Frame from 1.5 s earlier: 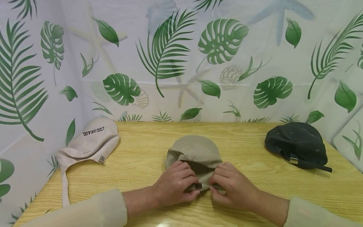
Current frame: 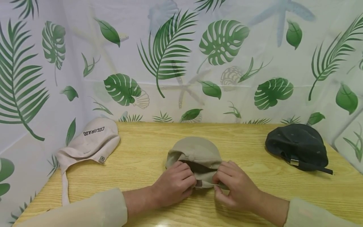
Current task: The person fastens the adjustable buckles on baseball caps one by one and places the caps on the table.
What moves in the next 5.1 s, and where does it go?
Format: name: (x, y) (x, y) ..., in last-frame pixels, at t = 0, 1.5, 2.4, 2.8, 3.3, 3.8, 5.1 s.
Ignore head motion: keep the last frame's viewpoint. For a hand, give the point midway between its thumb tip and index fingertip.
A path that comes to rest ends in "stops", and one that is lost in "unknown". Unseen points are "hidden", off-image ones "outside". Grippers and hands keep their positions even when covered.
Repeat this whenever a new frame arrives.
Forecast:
khaki baseball cap: (194, 161) (194, 164) (193, 164) (194, 163) (199, 160) (204, 157) (226, 150)
right hand: (219, 178) (207, 182) (208, 181) (207, 178) (210, 176) (214, 174) (234, 165)

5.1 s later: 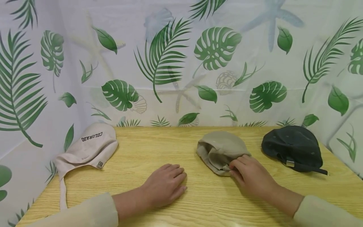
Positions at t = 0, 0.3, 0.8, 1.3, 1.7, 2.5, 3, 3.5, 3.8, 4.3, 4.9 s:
khaki baseball cap: (223, 152) (228, 150) (240, 146) (243, 145) stops
left hand: (192, 175) (189, 174) (181, 169) (173, 166) (168, 164) (156, 160) (147, 155) (140, 153) (135, 151) (123, 148) (121, 148)
right hand: (231, 167) (236, 164) (246, 158) stops

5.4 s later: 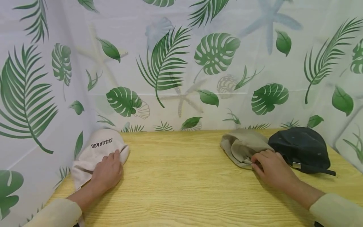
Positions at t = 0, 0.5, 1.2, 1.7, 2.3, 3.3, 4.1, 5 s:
white COLORADO baseball cap: (100, 157) (107, 156) (109, 157) (112, 157) (120, 158) (134, 158) (145, 160) (159, 161)
left hand: (129, 154) (137, 154) (138, 154) (141, 155) (148, 156) (161, 160) (171, 163) (184, 166)
right hand: (252, 161) (252, 160) (248, 161) (242, 166) (239, 167) (234, 167) (231, 169) (226, 170)

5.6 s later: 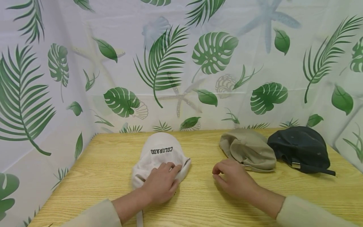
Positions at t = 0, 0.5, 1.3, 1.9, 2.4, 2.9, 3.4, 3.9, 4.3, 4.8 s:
white COLORADO baseball cap: (161, 163) (161, 162) (163, 164) (166, 164) (167, 164) (169, 164) (179, 164) (196, 161) (195, 160) (195, 158)
left hand: (186, 167) (186, 167) (190, 168) (192, 174) (171, 182) (170, 199) (186, 188) (193, 209) (196, 200) (199, 189)
right hand: (217, 171) (210, 173) (199, 176) (191, 180) (188, 184) (193, 184) (203, 186) (215, 184) (213, 182) (214, 177)

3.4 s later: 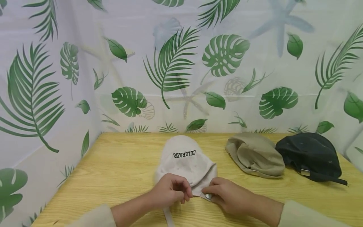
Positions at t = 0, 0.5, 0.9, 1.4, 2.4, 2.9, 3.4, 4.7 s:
white COLORADO baseball cap: (185, 166) (202, 164) (201, 163) (202, 161) (200, 162) stops
left hand: (192, 191) (199, 213) (202, 203) (206, 193) (203, 188) (202, 186) (202, 186) (207, 189)
right hand: (209, 190) (222, 188) (220, 186) (221, 181) (216, 184) (217, 182) (217, 181) (216, 184)

